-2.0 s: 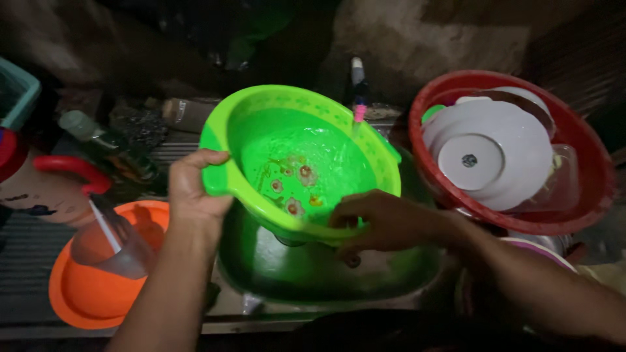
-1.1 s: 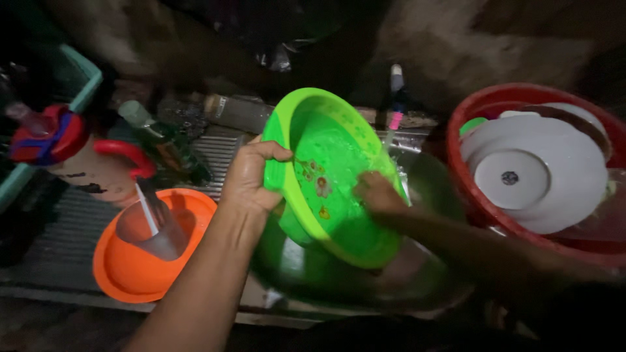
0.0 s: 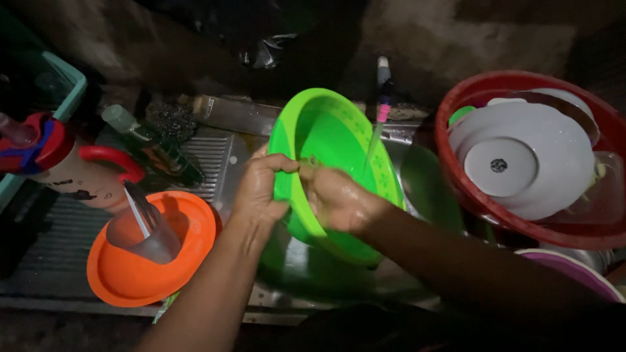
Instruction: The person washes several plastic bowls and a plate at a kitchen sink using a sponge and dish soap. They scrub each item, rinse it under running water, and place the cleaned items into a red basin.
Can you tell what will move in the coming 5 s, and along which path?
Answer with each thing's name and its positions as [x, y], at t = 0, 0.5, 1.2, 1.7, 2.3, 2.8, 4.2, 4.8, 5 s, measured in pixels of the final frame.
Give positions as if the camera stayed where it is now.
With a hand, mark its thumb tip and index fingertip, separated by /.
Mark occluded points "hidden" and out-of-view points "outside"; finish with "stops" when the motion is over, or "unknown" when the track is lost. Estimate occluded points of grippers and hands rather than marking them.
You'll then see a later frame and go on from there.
large green plastic basin: [335, 174] [327, 180] [333, 176] [342, 196] [358, 210] [379, 193] [356, 176] [265, 170] [259, 173]
left hand: [294, 164]/[301, 135] [286, 163]/[293, 134] [282, 152]/[291, 127] [253, 129]/[264, 125] [286, 192]/[295, 191] [302, 197]/[318, 193] [303, 138]/[309, 143] [195, 141]/[208, 151] [196, 140]/[197, 152]
right hand: [297, 172]/[281, 181] [365, 207]/[358, 190] [296, 182]/[276, 182] [370, 242]/[372, 221] [337, 253]/[327, 211] [438, 211]/[414, 200] [419, 121]/[414, 91] [376, 225]/[369, 236] [379, 233]/[375, 231]

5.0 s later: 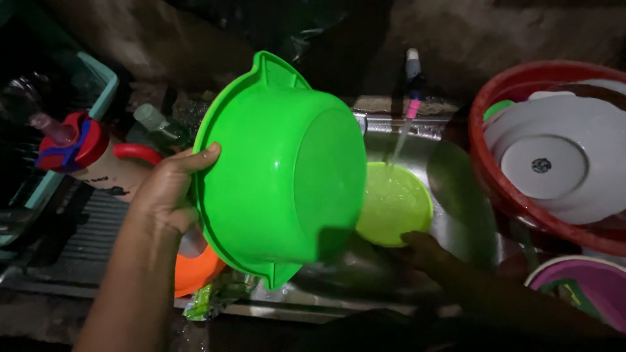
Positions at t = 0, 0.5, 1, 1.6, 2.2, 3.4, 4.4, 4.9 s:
large green plastic basin: [280, 172] [279, 187] [310, 207] [339, 224] [339, 205] [286, 190] [574, 134] outside
lime scalloped plastic bowl: [391, 203] [404, 208] [445, 184] [456, 114] [463, 90] [401, 200] stops
left hand: [218, 140]/[218, 151] [231, 156]/[242, 156] [281, 153]/[264, 124] [350, 135]/[351, 129] [342, 136]/[351, 127] [204, 140]/[211, 128] [298, 155]/[316, 145] [442, 163]/[433, 137]
right hand: [401, 231]/[396, 229] [432, 243]/[426, 241] [501, 230]/[493, 223] [535, 146]/[526, 139] [524, 120]/[521, 119] [407, 223]/[400, 229] outside outside

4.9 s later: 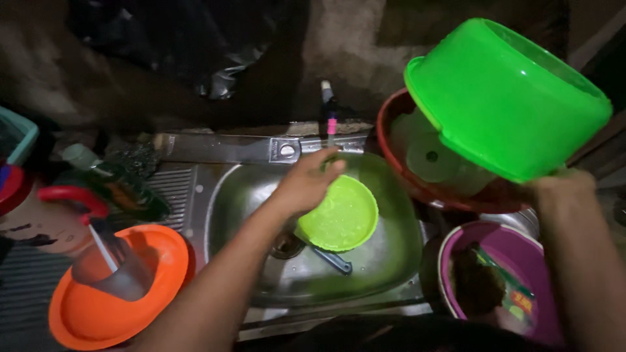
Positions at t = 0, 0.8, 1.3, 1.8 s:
large green plastic basin: [507, 103] [517, 100] [488, 126] [490, 127]
left hand: [345, 163]/[339, 146] [471, 133]/[454, 88] [446, 148]/[421, 121] [439, 163]/[423, 136]
right hand: [563, 123]/[553, 118] [524, 92]/[522, 96] [500, 178]/[529, 173] [513, 171]/[550, 176]

